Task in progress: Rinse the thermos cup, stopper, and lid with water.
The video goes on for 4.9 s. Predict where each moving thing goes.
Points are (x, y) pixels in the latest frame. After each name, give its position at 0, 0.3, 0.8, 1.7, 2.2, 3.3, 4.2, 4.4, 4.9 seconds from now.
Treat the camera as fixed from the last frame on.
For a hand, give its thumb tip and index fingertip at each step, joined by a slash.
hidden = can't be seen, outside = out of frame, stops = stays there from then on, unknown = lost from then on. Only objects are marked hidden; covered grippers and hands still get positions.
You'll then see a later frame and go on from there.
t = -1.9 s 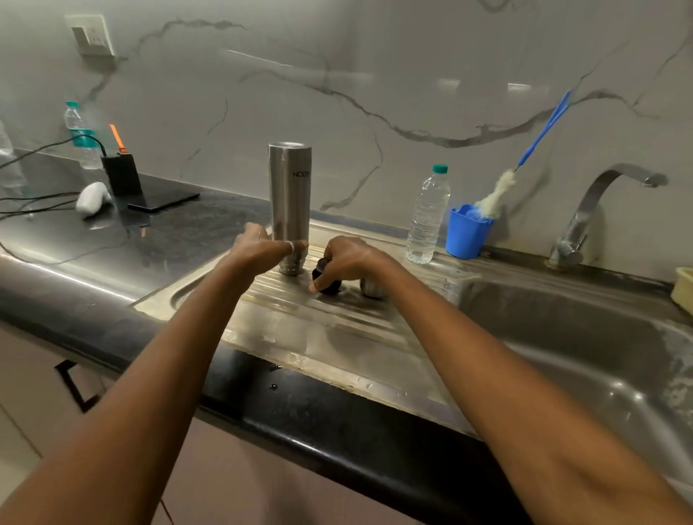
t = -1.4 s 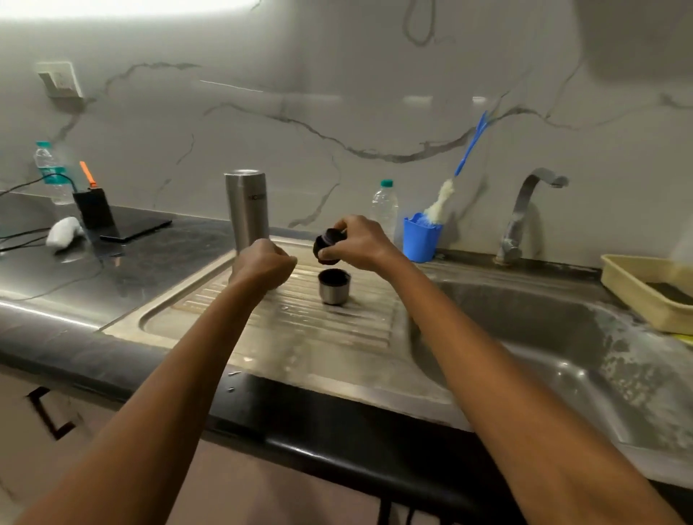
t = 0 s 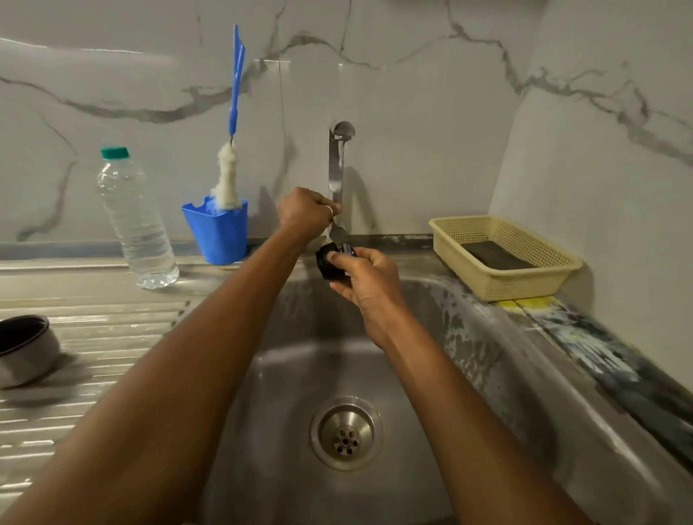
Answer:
black thermos stopper: (335, 261) (334, 263) (342, 266) (335, 280) (336, 281) (336, 290) (348, 292) (343, 290) (345, 287)
left hand: (329, 210)/(335, 209) (324, 212)/(329, 219) (347, 278)/(333, 247) (339, 297)/(327, 268) (334, 284)/(319, 263) (320, 279)/(335, 281) (329, 287)/(337, 280) (324, 283)/(333, 280) (326, 275)/(338, 275)
right hand: (329, 255)/(343, 250) (329, 257)/(344, 250) (356, 253)/(338, 265) (347, 260)/(337, 276) (350, 264)/(340, 274) (345, 279)/(335, 280) (333, 279)/(334, 281) (330, 278)/(331, 277) (326, 293)/(335, 274)

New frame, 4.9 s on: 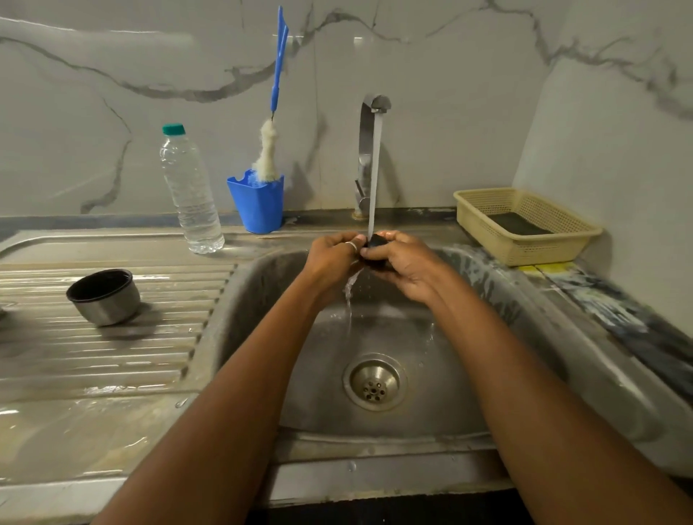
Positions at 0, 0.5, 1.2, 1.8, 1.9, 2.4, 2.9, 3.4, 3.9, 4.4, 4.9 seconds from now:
black thermos stopper: (376, 251) (371, 250) (366, 251) (366, 247) (365, 246) (363, 254) (364, 253) (363, 256) (348, 261) (324, 245) (263, 245)
left hand: (359, 240)/(369, 241) (357, 245)/(367, 239) (346, 258)/(362, 250) (356, 263)/(371, 258) (354, 266)/(372, 259) (342, 217)/(345, 205) (353, 206)/(368, 184) (348, 246)/(367, 218) (330, 281)/(344, 254) (321, 278)/(310, 228) (252, 273)/(244, 227)
right hand: (360, 256)/(366, 240) (373, 228)/(362, 249) (378, 250)/(369, 247) (359, 256)/(367, 233) (358, 255)/(364, 235) (347, 259)/(353, 248) (354, 257)/(353, 246) (359, 240)/(362, 247) (336, 264)/(346, 248) (321, 261)/(325, 225) (242, 253)/(254, 218)

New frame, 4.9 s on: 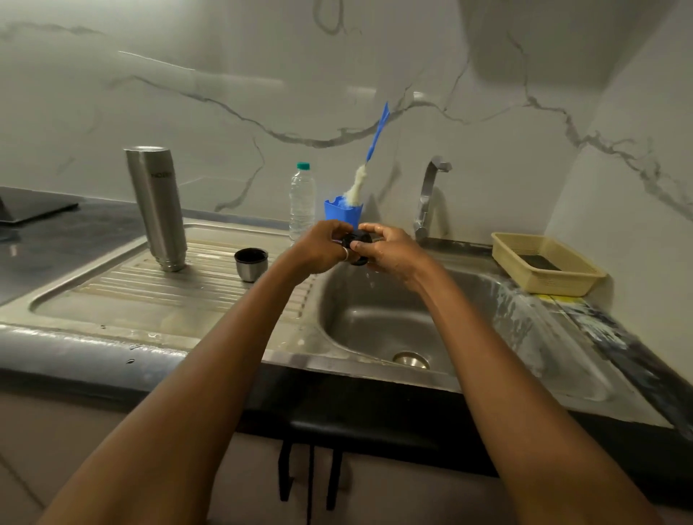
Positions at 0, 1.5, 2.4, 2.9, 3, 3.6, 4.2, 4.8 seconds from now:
black thermos stopper: (356, 246) (215, 262) (209, 265) stops
steel thermos cup lid: (251, 264) (252, 268) (359, 250) (422, 266) (423, 267) (419, 271) (417, 268) (418, 260)
left hand: (353, 259)/(350, 232) (196, 263)/(194, 235) (331, 244)/(340, 233) (413, 223)/(420, 216) (419, 219)/(425, 213) (417, 216)/(418, 217) (412, 254)/(414, 263) (416, 253)/(424, 255)
right hand: (352, 246)/(357, 227) (220, 252)/(236, 243) (342, 247)/(366, 233) (415, 260)/(422, 267) (416, 260)/(422, 267) (416, 259)/(417, 267) (425, 246)/(419, 260) (411, 268)/(416, 247)

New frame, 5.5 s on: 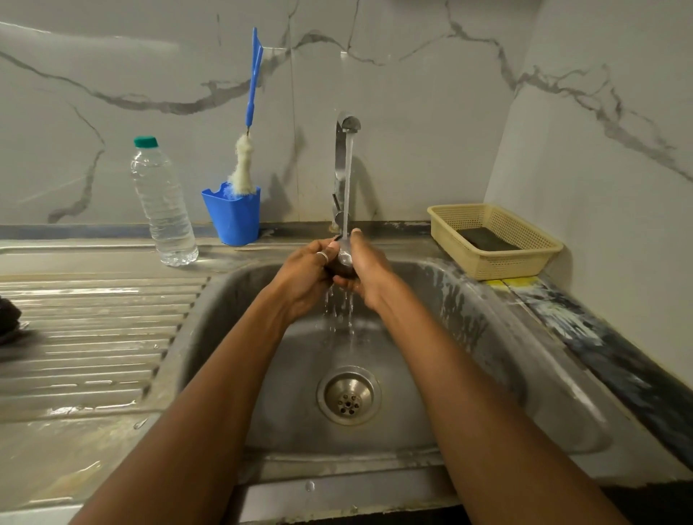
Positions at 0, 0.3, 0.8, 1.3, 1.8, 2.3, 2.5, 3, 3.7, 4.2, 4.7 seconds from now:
steel thermos cup lid: (342, 260) (332, 246) (329, 251) (335, 254) (336, 252) (335, 258) (341, 257) (343, 263) (327, 247) (337, 253) (353, 260)
left hand: (333, 247)/(345, 250) (328, 245)/(339, 242) (324, 244)/(337, 244) (320, 247)/(335, 244) (326, 233)/(346, 246) (323, 235)/(350, 259) (347, 242)/(339, 245) (348, 254)/(349, 264) (309, 240)/(339, 253) (320, 254)/(350, 265) (336, 269)/(347, 269)
right hand: (352, 231)/(335, 249) (332, 234)/(333, 236) (334, 232)/(344, 247) (353, 235)/(341, 257) (339, 238)/(336, 247) (335, 236)/(327, 249) (349, 235)/(343, 246) (351, 240)/(346, 252) (315, 244)/(313, 271) (322, 262)/(353, 233) (358, 274)/(352, 239)

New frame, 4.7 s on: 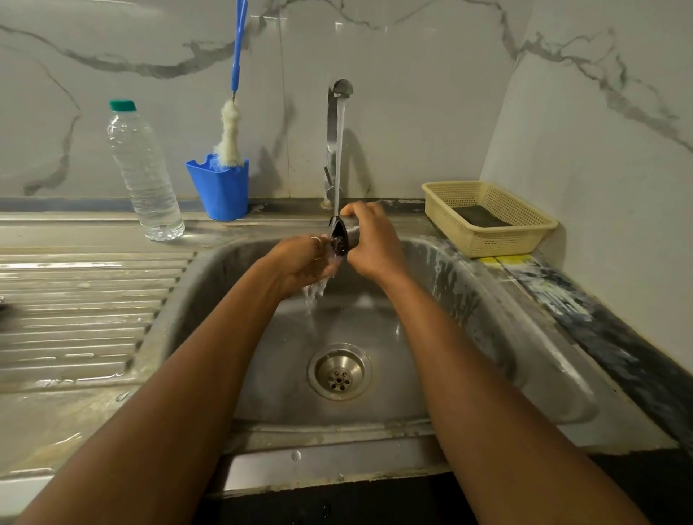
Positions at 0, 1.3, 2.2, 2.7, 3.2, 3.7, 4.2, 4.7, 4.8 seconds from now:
steel thermos cup lid: (344, 236) (339, 246) (344, 253) (337, 252) (330, 230) (341, 240) (332, 243) (327, 254) (327, 255)
left hand: (327, 245)/(338, 245) (323, 251)/(326, 250) (325, 238)/(321, 252) (314, 246)/(317, 254) (323, 257)/(328, 254) (327, 225)/(328, 218) (316, 224)/(312, 240) (311, 196)/(321, 173) (321, 191)/(334, 176)
right hand: (350, 250)/(344, 214) (339, 245)/(343, 237) (353, 230)/(347, 245) (332, 255)/(326, 248) (336, 250)/(331, 213) (346, 228)/(345, 240) (314, 258)/(319, 228) (307, 265)/(313, 248) (307, 267)/(312, 250)

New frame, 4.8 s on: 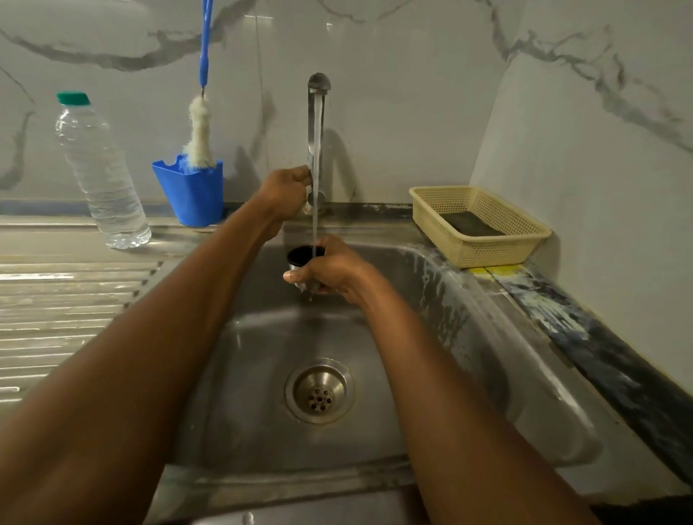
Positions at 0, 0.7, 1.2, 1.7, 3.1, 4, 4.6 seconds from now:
steel thermos cup lid: (305, 265) (314, 269) (306, 246) (315, 298) (318, 274) (21, 284) outside
left hand: (300, 196)/(315, 179) (287, 311)/(291, 307) (271, 285)/(262, 277) (267, 274)/(260, 278) (289, 307)/(285, 294) outside/(17, 290) outside
right hand: (284, 278)/(290, 259) (313, 298)/(303, 256) (320, 265)/(286, 234) (299, 318)/(314, 293) (302, 292)/(320, 273) outside/(45, 241) outside

